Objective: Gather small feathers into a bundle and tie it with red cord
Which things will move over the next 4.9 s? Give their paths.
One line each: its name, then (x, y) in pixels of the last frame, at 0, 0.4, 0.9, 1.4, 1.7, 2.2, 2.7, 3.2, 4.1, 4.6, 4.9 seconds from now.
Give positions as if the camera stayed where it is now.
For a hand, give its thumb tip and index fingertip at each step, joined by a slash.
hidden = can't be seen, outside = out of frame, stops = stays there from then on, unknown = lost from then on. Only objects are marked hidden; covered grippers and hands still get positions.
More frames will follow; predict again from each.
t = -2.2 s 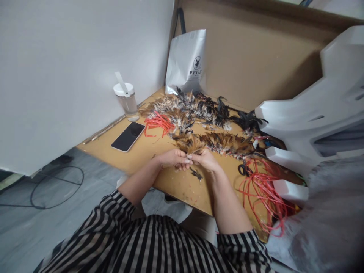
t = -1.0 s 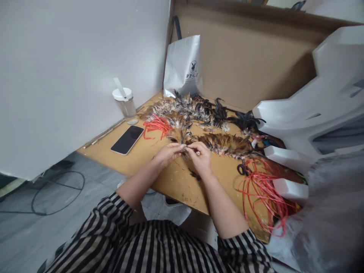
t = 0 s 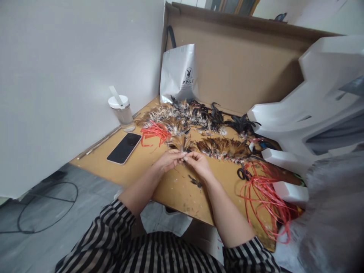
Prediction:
bundle of small brown feathers: (181, 144) (184, 146) (184, 145) (185, 144) (186, 147) (183, 143) (175, 134) (175, 135) (180, 137) (180, 137) (183, 142)
left hand: (186, 154)/(185, 156) (187, 156)/(187, 157) (187, 155)/(189, 156) (190, 156)/(189, 159) (188, 159)/(190, 159) (185, 152)/(186, 153) (175, 143)/(176, 142) (176, 144)/(176, 143) (178, 147)/(179, 146) (180, 148)/(180, 147) (185, 153)/(187, 152)
right hand: (184, 158)/(185, 159) (186, 158)/(188, 158) (187, 157)/(188, 156) (191, 152)/(192, 154) (193, 154)/(192, 155) (196, 150)/(194, 148) (188, 162)/(187, 164) (187, 164)/(187, 165) (191, 155)/(192, 156) (198, 153)/(197, 150) (195, 152)/(194, 145)

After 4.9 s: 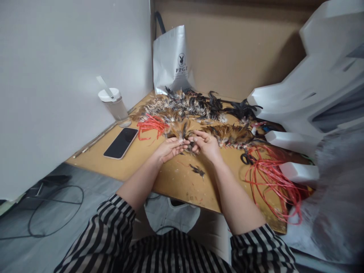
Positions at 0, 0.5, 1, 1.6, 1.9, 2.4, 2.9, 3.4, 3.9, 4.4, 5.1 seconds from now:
bundle of small brown feathers: (180, 130) (179, 131) (182, 134) (182, 134) (184, 135) (184, 134) (183, 132) (174, 124) (178, 129) (182, 133) (183, 133)
left hand: (183, 142)/(186, 141) (182, 141)/(184, 140) (183, 145)/(186, 144) (186, 144)/(187, 145) (187, 145)/(187, 146) (187, 146)/(188, 147) (185, 142)/(185, 145) (176, 135)/(178, 134) (182, 139)/(183, 140) (186, 143)/(187, 144) (187, 144)/(188, 146)
right hand: (193, 138)/(193, 132) (195, 136)/(194, 130) (189, 143)/(189, 143) (187, 142)/(190, 144) (187, 142)/(191, 144) (187, 142)/(192, 144) (189, 141)/(191, 142) (185, 153)/(184, 154) (191, 140)/(192, 142) (188, 140)/(189, 142) (187, 141)/(191, 143)

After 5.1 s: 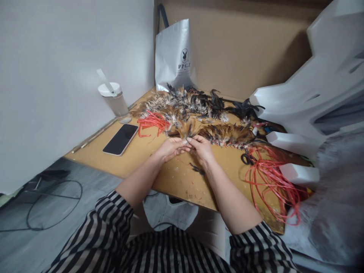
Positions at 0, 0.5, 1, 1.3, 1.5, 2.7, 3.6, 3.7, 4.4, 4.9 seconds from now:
bundle of small brown feathers: (184, 131) (183, 129) (175, 122) (175, 122) (177, 124) (180, 126) (182, 129) stops
left hand: (188, 143)/(189, 145) (186, 139)/(186, 142) (178, 133)/(179, 132) (178, 132)/(179, 132) (180, 134)/(181, 134) (184, 137)/(185, 137) (187, 140)/(186, 143) stops
right hand: (188, 139)/(192, 141) (189, 138)/(190, 140) (190, 151)/(189, 153) (191, 147)/(191, 149) (192, 142)/(192, 143) (189, 140)/(190, 141) (188, 139)/(187, 140) (187, 138)/(188, 140) (191, 136)/(192, 137) (187, 139)/(188, 139)

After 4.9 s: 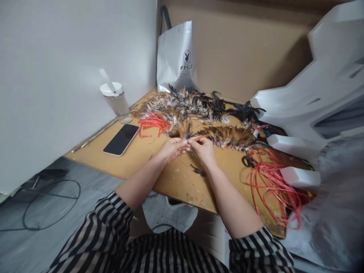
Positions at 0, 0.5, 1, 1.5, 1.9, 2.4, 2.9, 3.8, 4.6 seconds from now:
bundle of small brown feathers: (184, 132) (186, 133) (178, 125) (180, 127) (185, 131) (186, 135) (181, 128) (186, 137) (183, 131)
left hand: (188, 142)/(189, 144) (190, 144)/(189, 148) (181, 136)/(182, 138) (185, 138)/(186, 141) (190, 143)/(191, 146) (190, 145)/(191, 148) (186, 139)/(187, 141) (189, 146)/(191, 147) (188, 142)/(189, 144)
right hand: (189, 140)/(190, 141) (195, 136)/(196, 142) (211, 130)/(211, 133) (191, 141)/(192, 143) (191, 139)/(193, 142) (190, 141)/(191, 143) (194, 156)/(195, 158) (195, 135)/(197, 139) (189, 140)/(192, 142)

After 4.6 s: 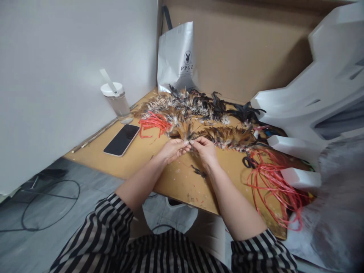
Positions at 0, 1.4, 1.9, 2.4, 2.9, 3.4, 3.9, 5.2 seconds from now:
bundle of small brown feathers: (184, 132) (189, 142) (190, 139) (191, 136) (184, 131) (185, 131) (188, 132) (183, 129)
left hand: (189, 142)/(190, 145) (195, 160)/(194, 164) (195, 157)/(195, 159) (194, 151)/(193, 153) (189, 142)/(190, 143) (190, 143)/(192, 144) (192, 144)/(192, 147) (187, 140)/(187, 141)
right hand: (190, 141)/(193, 143) (190, 153)/(194, 160) (190, 149)/(192, 151) (191, 144)/(196, 149) (189, 144)/(190, 138) (189, 146)/(188, 141) (193, 139)/(192, 142) (189, 142)/(187, 143)

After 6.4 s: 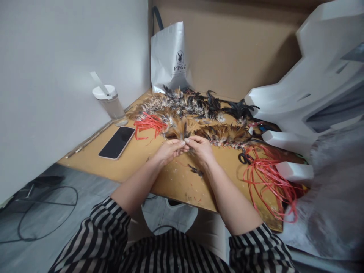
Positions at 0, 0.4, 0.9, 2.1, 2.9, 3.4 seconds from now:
bundle of small brown feathers: (181, 130) (182, 131) (170, 120) (179, 130) (182, 133) (181, 130)
left hand: (186, 143)/(187, 145) (187, 144)/(187, 148) (173, 131)/(175, 131) (183, 142)/(184, 142) (187, 144)/(186, 147) (185, 143)/(185, 145)

